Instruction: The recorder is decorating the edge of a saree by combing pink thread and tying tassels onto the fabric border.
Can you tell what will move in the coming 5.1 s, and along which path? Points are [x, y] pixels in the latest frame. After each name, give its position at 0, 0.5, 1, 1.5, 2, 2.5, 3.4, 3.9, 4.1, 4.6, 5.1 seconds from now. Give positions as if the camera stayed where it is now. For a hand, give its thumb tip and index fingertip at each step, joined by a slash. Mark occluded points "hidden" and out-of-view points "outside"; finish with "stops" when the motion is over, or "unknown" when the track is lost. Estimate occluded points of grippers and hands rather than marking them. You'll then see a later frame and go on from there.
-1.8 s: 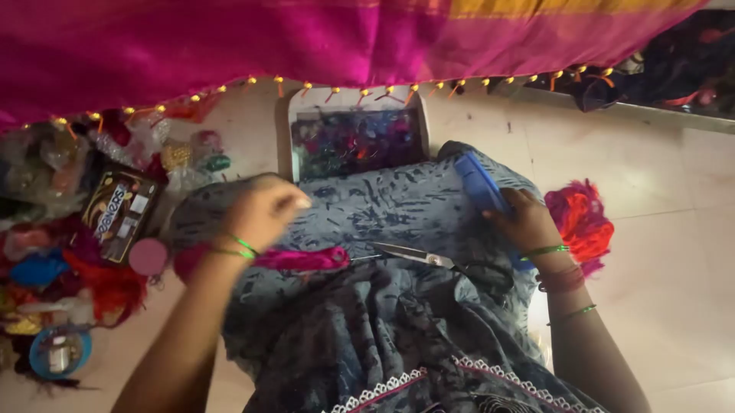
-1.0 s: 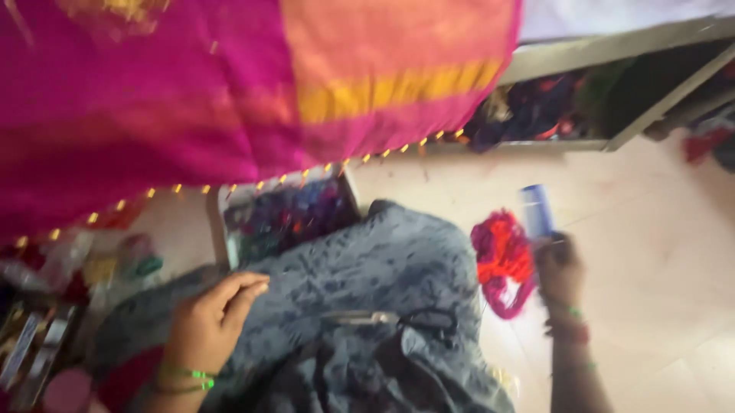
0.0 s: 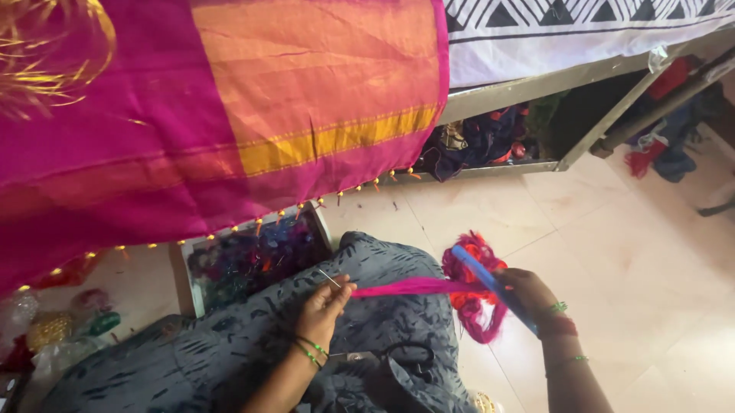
blue plastic comb: [496, 289] [460, 262] [444, 248] [444, 251] [428, 257] [481, 259] [460, 253] [411, 260] [454, 254] [452, 246] [392, 277]
magenta thread bundle with needle: [408, 287] [403, 295] [393, 297] [374, 294] [374, 296] [380, 302] [379, 300] [368, 302] [371, 304] [371, 294] [366, 293]
left hand: [347, 290]/[350, 284] [358, 309]/[358, 316] [338, 310]/[338, 317] [302, 311]/[304, 316] [310, 317]/[312, 322] [305, 324]/[305, 329] [309, 330]/[310, 335] [290, 325]/[293, 329] [283, 321]/[284, 326] [299, 325]/[299, 330] [299, 327]/[299, 334]
right hand: [496, 285]/[489, 289] [460, 284]/[466, 284] [447, 285]/[449, 280] [456, 281]/[454, 275] [436, 293]/[441, 284] [477, 285]/[482, 280] [466, 273]/[469, 277] [436, 289]/[437, 282] [462, 285]/[464, 283] [456, 274]/[459, 275] [431, 305]/[427, 301]

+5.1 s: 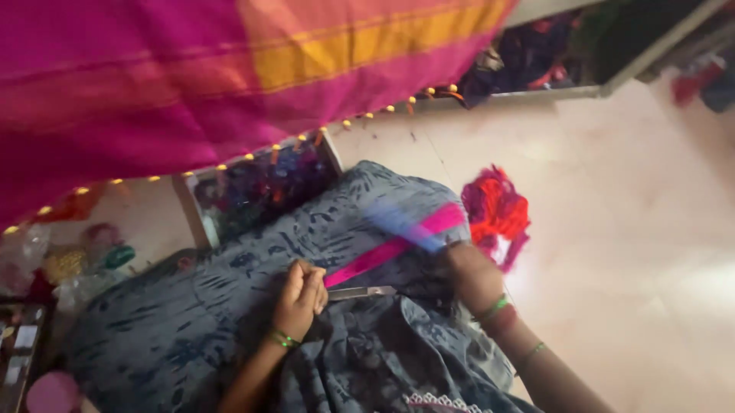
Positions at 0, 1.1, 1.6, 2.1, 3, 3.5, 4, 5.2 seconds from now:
blue plastic comb: [413, 233] [448, 211] [452, 211] [493, 224] [448, 243] [510, 244] [475, 244] [522, 195]
magenta thread bundle with needle: [388, 249] [389, 262] [387, 262] [386, 256] [386, 257] [388, 257] [392, 265] [406, 253]
left hand: [319, 280]/[318, 286] [319, 282]/[319, 288] [317, 281]/[317, 287] [299, 280]/[302, 284] [306, 282]/[307, 286] [316, 287]/[318, 291] [314, 290]/[317, 294] [329, 254]/[333, 259]
right hand: [454, 264]/[449, 259] [465, 249]/[469, 239] [470, 253]/[476, 240] [491, 252]/[489, 246] [472, 269]/[476, 262] [492, 262]/[498, 252] [481, 266]/[485, 257] [514, 217]/[517, 219]

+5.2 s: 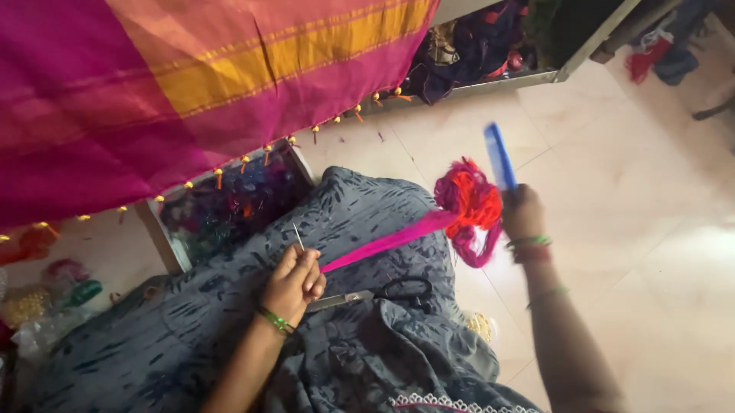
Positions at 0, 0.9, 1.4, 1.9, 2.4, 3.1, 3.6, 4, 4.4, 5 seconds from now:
blue plastic comb: [503, 170] [398, 225] [468, 204] [348, 294] [352, 275] stops
magenta thread bundle with needle: [387, 242] [373, 244] [371, 249] [289, 259] [375, 221] [430, 177] [379, 189] [383, 179] hidden hidden
pink and orange saree: [201, 89] [201, 89] [201, 89] [201, 89] [201, 89] [152, 54] [158, 64] [144, 53] [151, 63] [149, 65]
left hand: [309, 252]/[313, 257] [288, 266]/[292, 271] [274, 270]/[278, 276] [296, 292]/[290, 282] [340, 249]/[338, 253] [358, 134]/[350, 108] [352, 142]/[356, 143] [371, 188]/[371, 182] [372, 197]/[371, 192] [370, 197]/[373, 192]
right hand: [497, 193]/[500, 194] [437, 243]/[432, 232] [466, 229]/[475, 228] [386, 265]/[374, 239] [530, 128]/[535, 92] [470, 154]/[466, 143] [414, 163]/[405, 146] [407, 174]/[384, 159] stops

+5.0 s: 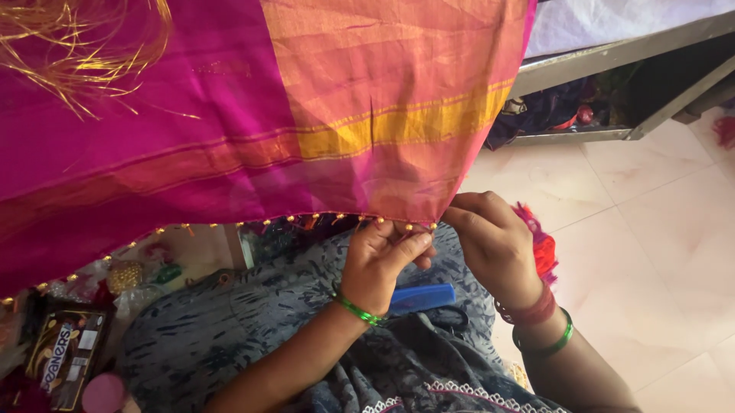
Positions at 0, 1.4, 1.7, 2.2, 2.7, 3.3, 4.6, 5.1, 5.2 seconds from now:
magenta thread bundle with needle: hidden hidden hidden hidden hidden [443, 245] [520, 170] [580, 167] [585, 165]
pink and orange saree: [262, 115] [274, 99] [271, 102] [248, 109] [245, 119] [242, 121] [228, 144] [230, 156] [233, 154]
left hand: [422, 237]/[426, 234] [443, 219]/[454, 205] [446, 218]/[458, 210] [447, 227]/[455, 218] [446, 210]/[457, 206] [444, 196]/[457, 207] [437, 218]/[450, 223] [434, 222]/[444, 224] [432, 220]/[443, 222]
right hand: [457, 221]/[442, 207] [467, 237]/[474, 230] [468, 234]/[470, 226] [477, 214]/[479, 205] [473, 204]/[482, 198] [465, 210]/[465, 216] [702, 92]/[719, 102] unknown

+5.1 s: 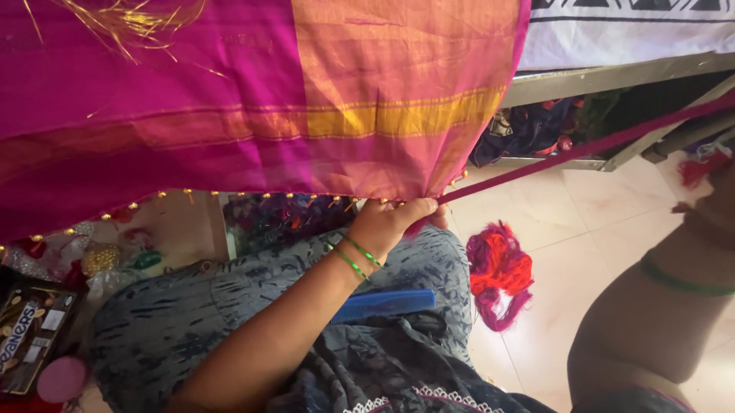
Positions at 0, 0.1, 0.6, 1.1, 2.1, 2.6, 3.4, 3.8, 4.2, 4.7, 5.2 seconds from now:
blue plastic comb: [380, 305] [380, 305] [380, 305] [380, 305] [380, 305] [380, 305] [380, 305] [380, 305] [367, 310] [412, 265] [479, 209]
magenta thread bundle with needle: [563, 158] [567, 157] [493, 254] [410, 253] [419, 205] [416, 232] [416, 253] [442, 210] [425, 206] [406, 201] [396, 204]
pink and orange saree: [262, 101] [263, 100] [275, 100] [262, 88] [264, 75] [268, 66] [272, 74] [278, 74] [268, 72] [265, 69] [261, 79]
left hand: [429, 205]/[438, 208] [427, 203]/[437, 206] [424, 207]/[425, 204] [420, 202]/[433, 206] [424, 217]/[419, 212] [429, 198]/[434, 200] [439, 209]/[450, 214] [439, 196]/[449, 201] [424, 185]/[432, 185] [411, 178]/[421, 188] [406, 185]/[417, 195]

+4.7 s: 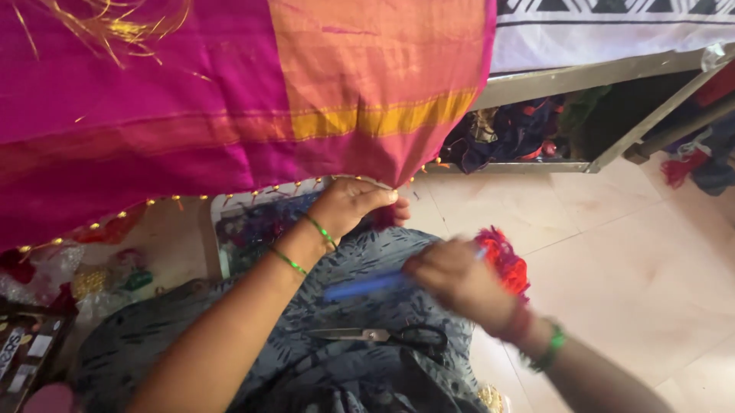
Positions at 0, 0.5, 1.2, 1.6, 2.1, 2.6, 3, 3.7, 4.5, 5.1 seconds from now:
blue plastic comb: [396, 279] [447, 223] [454, 215] [458, 225] [462, 222] [453, 209] [449, 212] [501, 235] [345, 354] [345, 354]
pink and orange saree: [243, 98] [240, 107] [245, 91] [245, 90] [250, 92] [241, 104] [242, 112] [239, 109] [244, 113] [238, 97]
left hand: [390, 193]/[401, 203] [385, 201]/[397, 210] [393, 203]/[402, 211] [393, 201]/[401, 210] [392, 200]/[400, 211] [391, 200]/[399, 208] [392, 197]/[401, 208] [395, 217]/[410, 210] [385, 223]/[392, 225] [397, 213]/[404, 211]
right hand: [420, 282]/[410, 267] [456, 231]/[431, 224] [461, 224]/[437, 210] [458, 230]/[437, 221] [449, 231]/[435, 225] [454, 222]/[438, 210] [454, 221]/[439, 210] [468, 219]/[477, 220] [424, 242]/[414, 228] [396, 230]/[394, 227]

